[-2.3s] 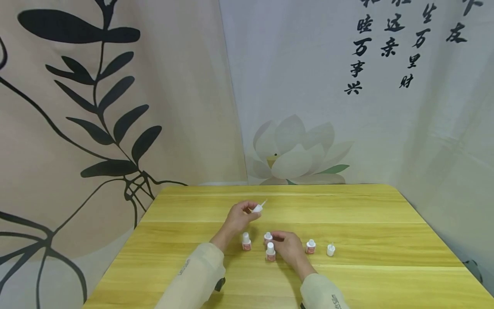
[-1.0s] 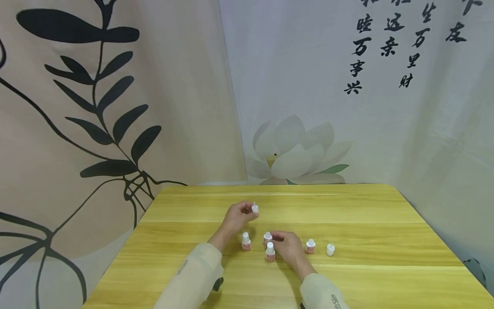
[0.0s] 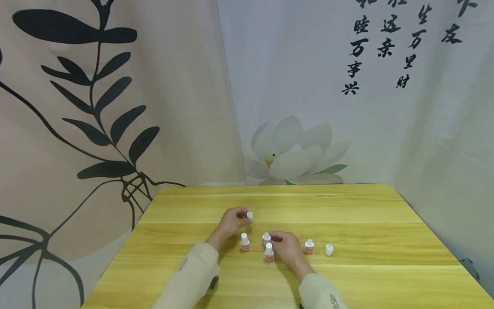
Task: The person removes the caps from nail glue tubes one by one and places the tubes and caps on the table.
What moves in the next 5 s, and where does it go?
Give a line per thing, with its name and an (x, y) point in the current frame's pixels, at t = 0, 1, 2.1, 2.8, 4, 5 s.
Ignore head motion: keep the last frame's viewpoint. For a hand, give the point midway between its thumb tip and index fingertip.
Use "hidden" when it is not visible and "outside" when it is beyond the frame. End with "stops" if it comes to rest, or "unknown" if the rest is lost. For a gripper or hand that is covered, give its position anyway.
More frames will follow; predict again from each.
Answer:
left hand: (247, 218) (248, 225) (244, 224) (237, 217) (248, 209) (264, 244)
right hand: (262, 238) (262, 239) (263, 239) (266, 239) (267, 247) (262, 254)

